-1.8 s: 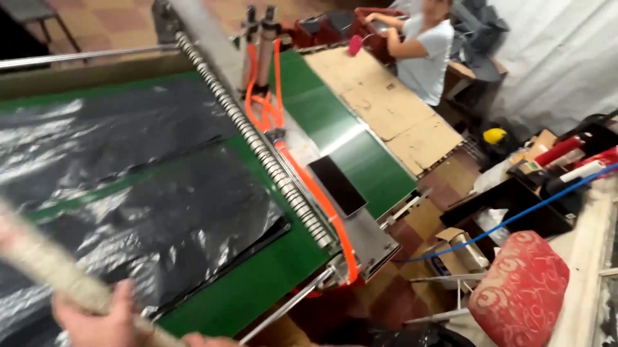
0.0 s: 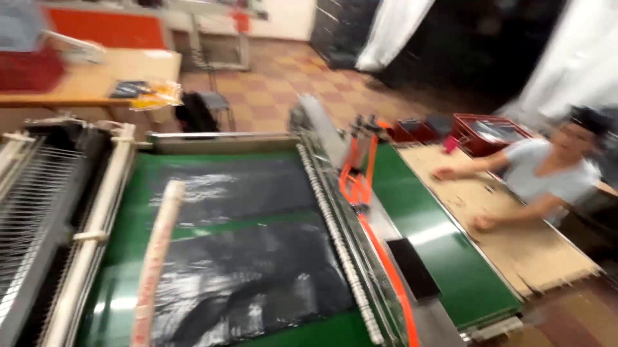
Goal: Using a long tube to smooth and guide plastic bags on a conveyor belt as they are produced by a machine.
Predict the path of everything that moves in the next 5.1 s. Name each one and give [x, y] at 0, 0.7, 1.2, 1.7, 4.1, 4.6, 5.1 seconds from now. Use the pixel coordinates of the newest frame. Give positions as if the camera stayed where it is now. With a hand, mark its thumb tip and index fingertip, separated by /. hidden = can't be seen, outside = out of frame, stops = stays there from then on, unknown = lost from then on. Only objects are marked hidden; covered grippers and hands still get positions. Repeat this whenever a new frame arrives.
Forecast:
long white tube: hidden [103, 316] [136, 233] [293, 240] hidden hidden [142, 182]

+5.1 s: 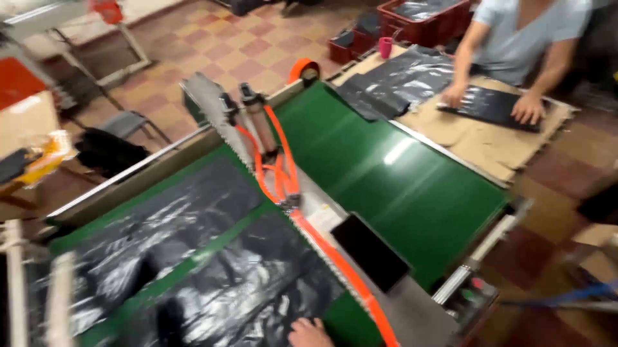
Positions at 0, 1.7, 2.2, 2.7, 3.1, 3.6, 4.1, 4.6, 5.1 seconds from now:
long white tube: [60, 304] hidden hidden outside outside [224, 272] [216, 279] outside [112, 321]

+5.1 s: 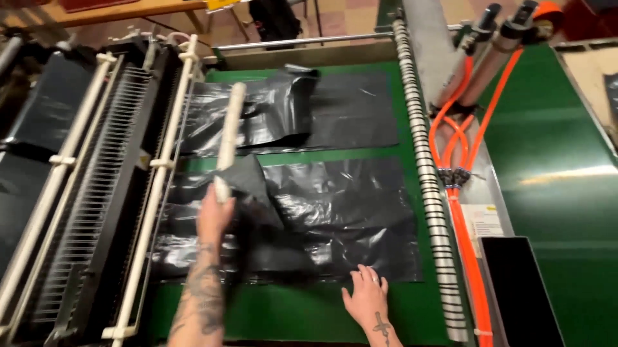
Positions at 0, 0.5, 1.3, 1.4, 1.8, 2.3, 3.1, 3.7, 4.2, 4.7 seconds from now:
long white tube: [225, 164] [353, 192] [146, 208] [147, 200] [312, 166] [314, 186] [143, 215] [361, 192] [234, 226] [141, 238]
left hand: [227, 210]/[223, 204] [356, 195]/[356, 187] [163, 232]/[134, 218] [166, 225]/[137, 211] [305, 195]/[300, 191] [319, 193]/[318, 185] [157, 232]/[133, 211] [364, 191]/[362, 183] [233, 266]/[221, 243] [153, 267]/[131, 250]
right hand: [344, 290]/[352, 275] [349, 287]/[353, 284] [341, 302]/[354, 274] [341, 301]/[354, 275] [342, 302]/[353, 279] [347, 287]/[349, 288] [346, 294]/[352, 280] [346, 294]/[352, 284] [344, 283]/[359, 261] [343, 294]/[357, 273]

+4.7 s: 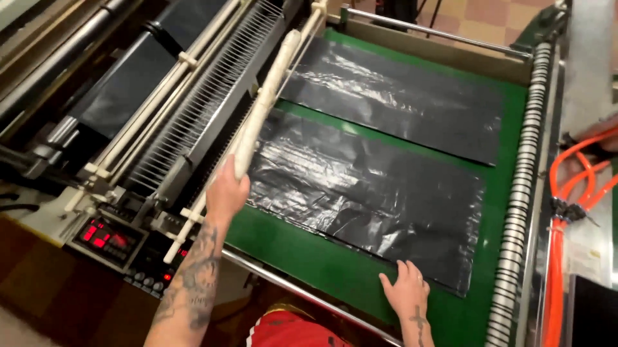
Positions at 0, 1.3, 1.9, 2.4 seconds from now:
long white tube: [245, 149] [331, 198] [281, 142] [427, 205]
left hand: [246, 178]/[233, 156] [304, 239]/[301, 215] [286, 159]/[277, 147] [431, 203]/[431, 204]
right hand: [384, 277]/[401, 265] [376, 337]/outside [373, 342]/outside outside/[397, 341]

